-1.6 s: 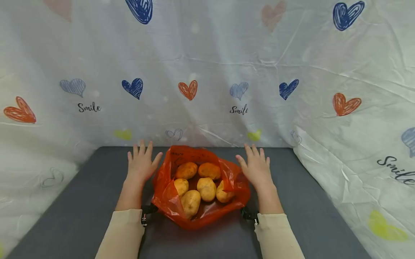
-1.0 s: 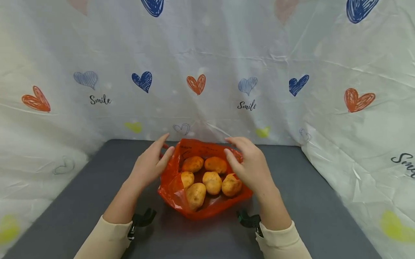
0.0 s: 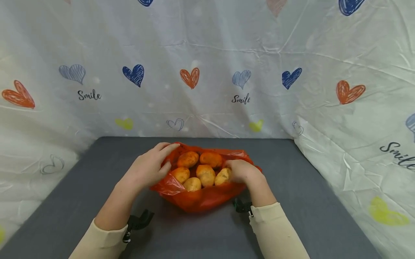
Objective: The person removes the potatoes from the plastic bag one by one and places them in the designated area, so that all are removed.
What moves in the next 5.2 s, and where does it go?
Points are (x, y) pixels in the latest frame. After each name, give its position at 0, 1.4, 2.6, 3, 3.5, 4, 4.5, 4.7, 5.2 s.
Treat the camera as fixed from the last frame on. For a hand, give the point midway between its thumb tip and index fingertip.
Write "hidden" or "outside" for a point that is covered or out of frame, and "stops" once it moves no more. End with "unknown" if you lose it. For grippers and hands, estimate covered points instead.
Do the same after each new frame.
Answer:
red plastic bag: (202, 178) (203, 177) (194, 168) (175, 168) (169, 175) stops
yellow potato: (224, 177) (235, 141) (257, 147) (249, 151) (236, 163) (233, 165) stops
yellow potato: (206, 175) (206, 175) (206, 173) (194, 174) (186, 181) stops
yellow potato: (192, 186) (192, 186) (191, 189) (176, 188) (167, 196) stops
yellow potato: (211, 159) (211, 159) (210, 158) (200, 160) (190, 161) stops
left hand: (172, 154) (171, 151) (151, 145) (120, 136) (135, 151) (136, 152) (137, 151) stops
right hand: (225, 175) (242, 136) (263, 142) (255, 147) (243, 158) (239, 160) (240, 147) (231, 139) (185, 162)

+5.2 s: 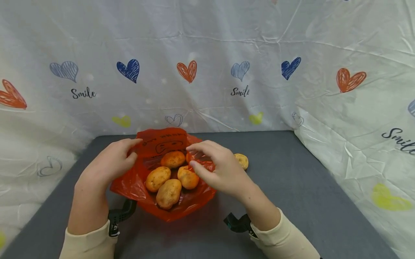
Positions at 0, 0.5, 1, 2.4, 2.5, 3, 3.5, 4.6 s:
red plastic bag: (169, 174) (169, 173) (173, 173) (175, 172) (174, 172) (175, 174) stops
yellow potato: (188, 178) (188, 177) (188, 176) (188, 169) (189, 165) (205, 154) (217, 146) (253, 137)
left hand: (138, 147) (140, 147) (143, 148) stops
right hand: (187, 158) (166, 188) (187, 168) (189, 168) (192, 164) (210, 152) (225, 144) (258, 135)

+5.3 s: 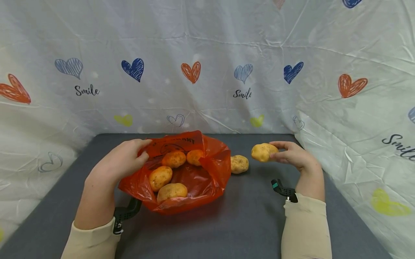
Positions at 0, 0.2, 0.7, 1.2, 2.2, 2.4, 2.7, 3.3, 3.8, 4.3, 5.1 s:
yellow potato: (265, 153) (262, 154) (262, 161) stops
right hand: (267, 149) (266, 152) (265, 158) (265, 160) (259, 139) (254, 137) (238, 140) (207, 154) (182, 173) (175, 192) (177, 194)

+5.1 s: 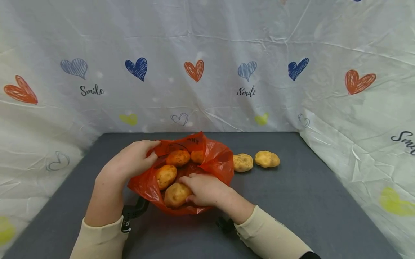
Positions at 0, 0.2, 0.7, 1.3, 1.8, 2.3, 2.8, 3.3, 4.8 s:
yellow potato: (178, 195) (180, 195) (184, 176) (216, 154) (234, 153) (249, 153) (240, 170) (241, 179) (246, 180)
right hand: (181, 192) (182, 190) (192, 173) (223, 156) (240, 156) (255, 159) (247, 175) (249, 180) (220, 155)

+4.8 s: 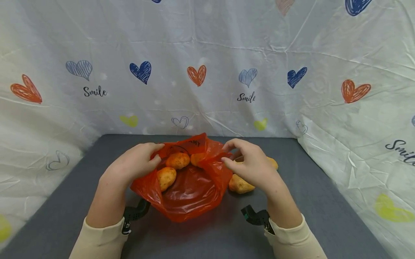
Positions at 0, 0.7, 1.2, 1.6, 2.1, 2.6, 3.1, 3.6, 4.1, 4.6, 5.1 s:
yellow potato: (198, 160) (198, 160) (198, 160) (199, 158) (201, 160) (199, 171) (199, 181) (198, 178) (205, 168) (221, 163) (237, 162)
left hand: (161, 152) (162, 153) (164, 154) stops
right hand: (221, 157) (182, 189) (196, 173) (199, 171) (200, 170) (200, 170) (200, 182) (195, 179) (204, 169) (221, 163) (239, 164)

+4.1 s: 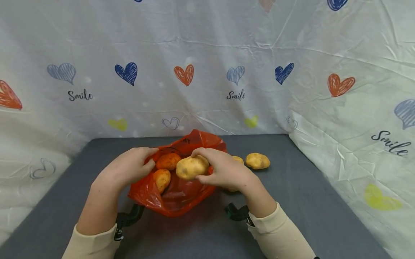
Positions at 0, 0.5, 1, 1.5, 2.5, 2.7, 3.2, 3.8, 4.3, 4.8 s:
yellow potato: (192, 168) (208, 162) (225, 160) (248, 160) (257, 177) (256, 177) (259, 177) stops
right hand: (192, 168) (210, 162) (228, 163) (249, 162) (262, 176) (263, 177) (263, 174) (249, 151) (212, 151) (176, 179)

